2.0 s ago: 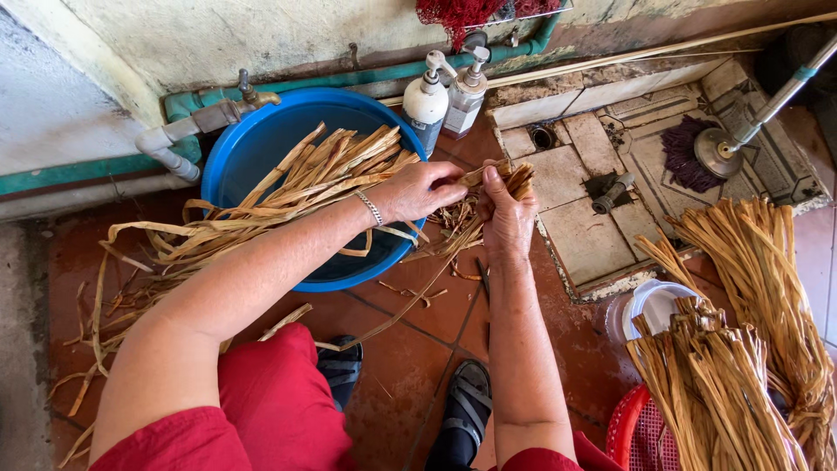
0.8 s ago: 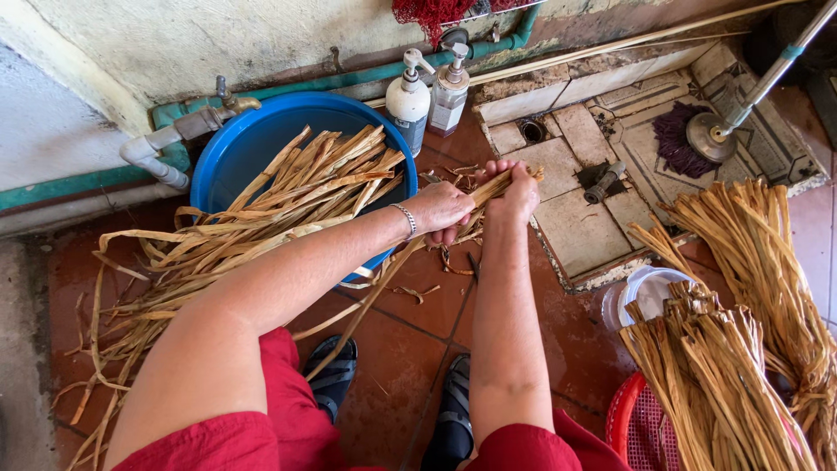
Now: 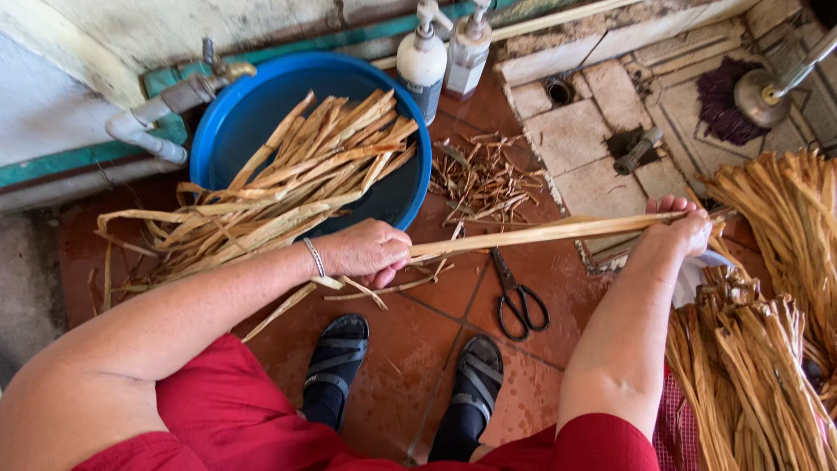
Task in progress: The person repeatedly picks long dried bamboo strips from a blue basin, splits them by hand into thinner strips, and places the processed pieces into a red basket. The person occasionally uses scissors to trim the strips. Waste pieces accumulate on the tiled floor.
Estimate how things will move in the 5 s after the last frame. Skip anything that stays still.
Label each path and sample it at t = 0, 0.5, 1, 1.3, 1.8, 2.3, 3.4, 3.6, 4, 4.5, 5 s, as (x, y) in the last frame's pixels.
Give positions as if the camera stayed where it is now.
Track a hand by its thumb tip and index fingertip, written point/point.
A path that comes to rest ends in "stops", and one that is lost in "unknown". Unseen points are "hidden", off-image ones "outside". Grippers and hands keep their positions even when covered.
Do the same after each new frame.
bundle of dried strips: (536, 234) (468, 170) (388, 180) (390, 194) (373, 214) (371, 206) (385, 194) (390, 199) (418, 194) (480, 207) (523, 197)
left hand: (399, 251)/(387, 270) (441, 177)/(441, 163) (386, 182)/(383, 180) (383, 200)/(373, 213) (320, 191)/(324, 189) (358, 180)/(357, 189) (381, 149)/(388, 165) (396, 159)/(397, 180) (415, 179)/(414, 202) (408, 231)/(401, 253) (325, 220)/(320, 227)
right hand: (709, 205)/(694, 200) (513, 114)/(516, 100) (404, 147)/(397, 144) (409, 140)/(397, 152) (360, 177)/(371, 179) (366, 161)/(359, 167) (401, 134)/(386, 138) (410, 137)/(389, 145) (463, 130)/(455, 137) (582, 145)/(575, 141) (634, 147)/(611, 148)

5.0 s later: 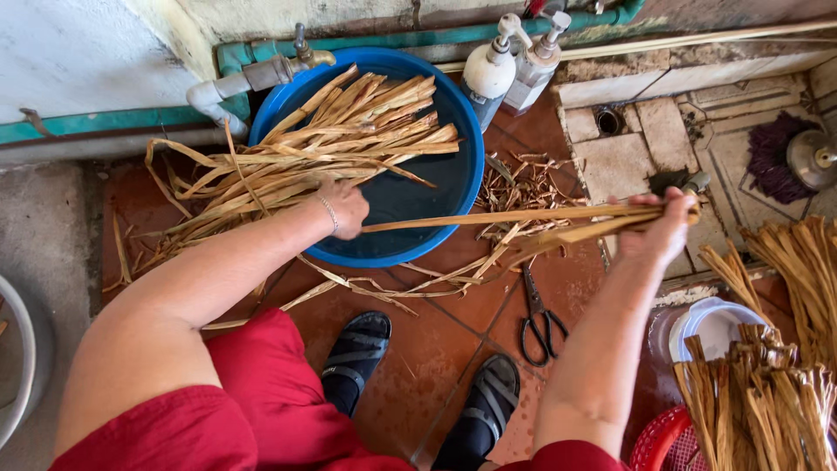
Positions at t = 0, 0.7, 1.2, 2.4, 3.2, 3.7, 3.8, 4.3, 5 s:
bundle of dried strips: (569, 225) (461, 224) (495, 228) (578, 245) (501, 208) (474, 226) (478, 226) (506, 221) (569, 231)
left hand: (364, 216)/(357, 222) (462, 176)/(463, 179) (515, 207)/(500, 212) (382, 239)/(375, 238) (339, 125)/(341, 115) (455, 172)/(454, 171) (472, 182)/(474, 183) (535, 184)/(519, 202) (459, 248)/(440, 245)
right hand: (696, 194)/(671, 191) (488, 181)/(474, 179) (541, 185)/(524, 181) (755, 254)/(749, 253) (554, 165)/(538, 169) (500, 169)/(491, 162) (502, 168)/(494, 165) (566, 174)/(550, 168) (700, 234)/(699, 230)

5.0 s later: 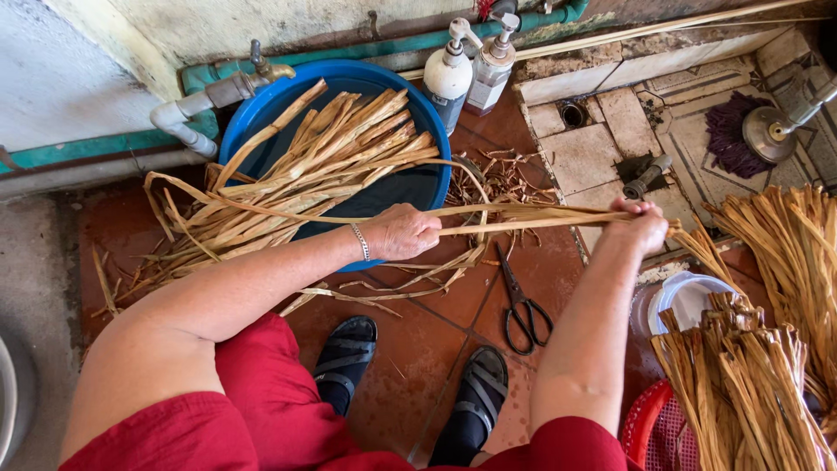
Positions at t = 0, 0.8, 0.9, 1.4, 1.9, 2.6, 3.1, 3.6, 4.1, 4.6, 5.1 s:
bundle of dried strips: (536, 217) (488, 192) (467, 199) (452, 223) (459, 212) (508, 201) (556, 223) (569, 237) (579, 193) (430, 203) (437, 224)
left hand: (433, 243)/(414, 242) (373, 165)/(368, 168) (379, 166)/(374, 164) (404, 170)/(403, 179) (472, 173)/(462, 179) (471, 215)/(453, 227) (447, 248)/(428, 260) (391, 242)/(374, 262) (361, 244)/(371, 223) (353, 177)/(347, 178) (376, 153)/(373, 152)
right hand: (660, 209)/(657, 205) (532, 144)/(526, 146) (498, 153)/(494, 154) (474, 167)/(471, 167) (477, 166)/(466, 157) (595, 177)/(582, 175) (688, 211)/(681, 205) (754, 261)/(750, 236) (745, 160)/(726, 153) (453, 158)/(448, 158) (457, 163)/(450, 161)

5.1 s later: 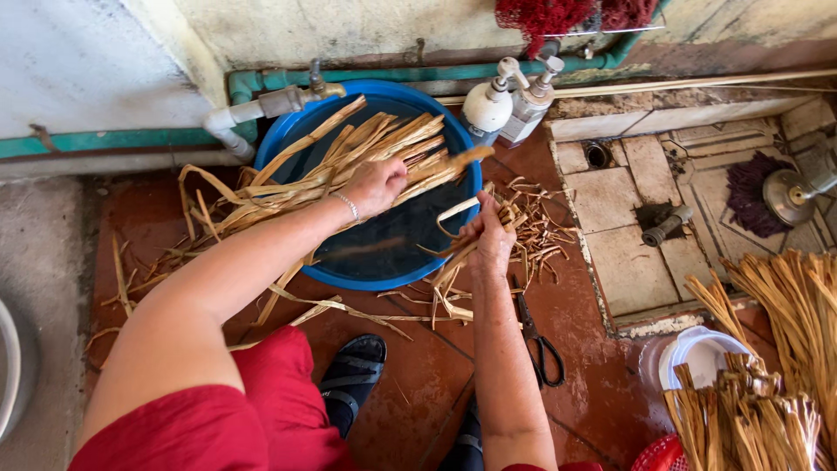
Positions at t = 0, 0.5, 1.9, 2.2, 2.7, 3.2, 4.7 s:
bundle of dried strips: (460, 255) (476, 241) (578, 272) (588, 289) (647, 202) (715, 167) (400, 225)
left hand: (409, 178)/(405, 177) (478, 209)/(476, 215) (450, 281)/(432, 300) (388, 276)/(372, 290) (417, 258)/(432, 187) (552, 267)/(555, 239) (333, 268)/(338, 265)
right hand: (488, 198)/(480, 194) (503, 196)/(492, 191) (718, 272)/(719, 268) (773, 301)/(758, 290) (767, 131)/(764, 134) outside (423, 190)/(427, 180)

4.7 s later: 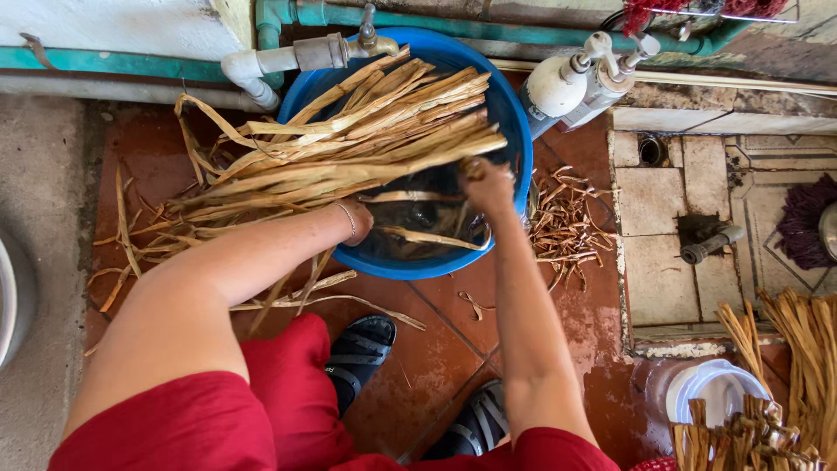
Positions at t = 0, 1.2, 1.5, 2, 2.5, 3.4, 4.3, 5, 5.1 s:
bundle of dried strips: (425, 203) (687, 270) (677, 304) (709, 349) (759, 363) (631, 301) (550, 312) (506, 259) (506, 258)
left hand: (347, 236)/(352, 233) (484, 222)/(472, 209) (471, 235)/(451, 216) (656, 287)/(655, 221) (651, 274)/(616, 272) (548, 232)/(532, 222) (501, 245)/(493, 224) (487, 239)/(492, 215) (484, 239)/(487, 211)
right hand: (458, 171)/(465, 159) outside outside (817, 197)/(784, 184) outside/(814, 217) (607, 264)/(672, 220) (518, 285)/(532, 283) unknown

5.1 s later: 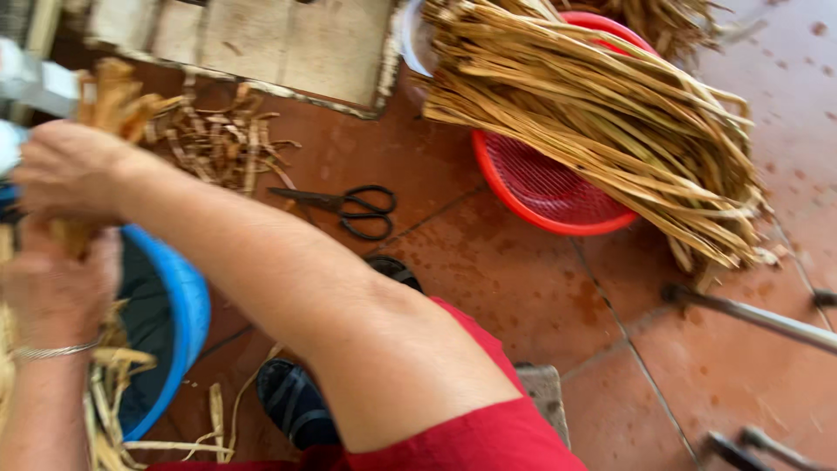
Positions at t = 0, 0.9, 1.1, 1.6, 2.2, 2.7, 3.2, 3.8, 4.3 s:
bundle of dried strips: (79, 235) (74, 193) (65, 199) (111, 91) (791, 106) (632, 111) (586, 76) stops
single wide dried strip: (52, 240) (52, 240) (52, 240) (52, 240) (52, 240) (52, 240) (52, 240) (48, 258) (65, 241)
left hand: (115, 232)/(73, 224) (95, 250)/(86, 263) (85, 250)/(71, 268) (102, 282)/(54, 269) (154, 290)/(135, 264) (169, 307)/(164, 291) (174, 301)/(168, 291) (85, 287)/(90, 286) (131, 225)/(86, 205)

